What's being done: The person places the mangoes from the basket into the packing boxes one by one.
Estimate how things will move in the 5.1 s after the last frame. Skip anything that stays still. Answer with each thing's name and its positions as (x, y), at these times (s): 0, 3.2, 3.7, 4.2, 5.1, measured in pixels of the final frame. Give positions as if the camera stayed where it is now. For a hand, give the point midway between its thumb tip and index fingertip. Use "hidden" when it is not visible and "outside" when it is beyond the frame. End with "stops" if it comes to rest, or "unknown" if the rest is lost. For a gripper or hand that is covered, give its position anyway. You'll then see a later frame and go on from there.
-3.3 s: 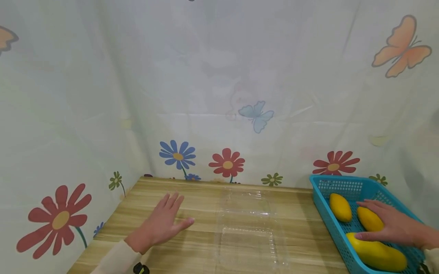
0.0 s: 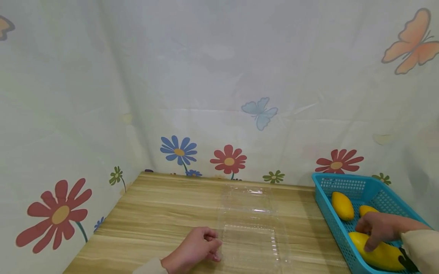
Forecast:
large elongated yellow mango: (378, 253) hidden hidden (377, 245) (378, 229)

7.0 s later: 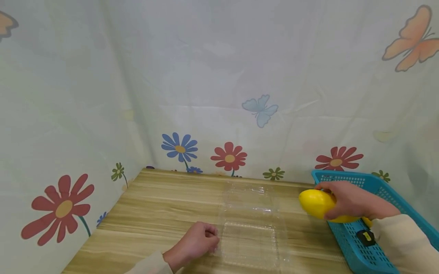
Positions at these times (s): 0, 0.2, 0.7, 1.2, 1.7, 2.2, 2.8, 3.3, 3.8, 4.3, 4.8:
large elongated yellow mango: (328, 206) (323, 206) (300, 210) (283, 212) (269, 217) (259, 221) (252, 225) (249, 225) (245, 226) stops
right hand: (310, 203) (306, 203) (283, 208) (268, 210) (256, 216) (247, 219) (241, 223) (238, 224) (235, 223) (234, 223) (233, 220)

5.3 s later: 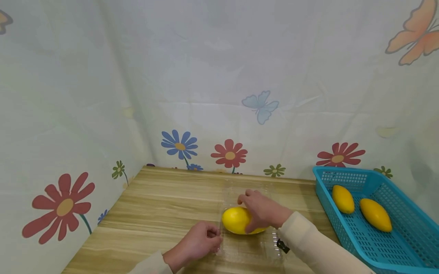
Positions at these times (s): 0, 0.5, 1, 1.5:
right hand: (237, 216) (252, 211) (266, 207) (284, 199)

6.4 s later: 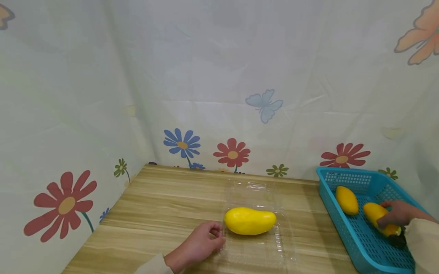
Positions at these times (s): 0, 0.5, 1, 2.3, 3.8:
medium orange-yellow mango: hidden hidden (369, 207) (331, 199) (276, 225)

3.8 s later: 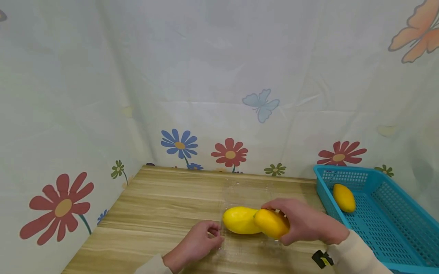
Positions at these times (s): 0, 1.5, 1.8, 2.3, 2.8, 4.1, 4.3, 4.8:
medium orange-yellow mango: (274, 224) (246, 239) (246, 240) (245, 243) (244, 246) stops
right hand: (262, 224) (238, 239) (237, 240) (236, 242) (237, 245) (259, 221) (270, 214) (297, 188)

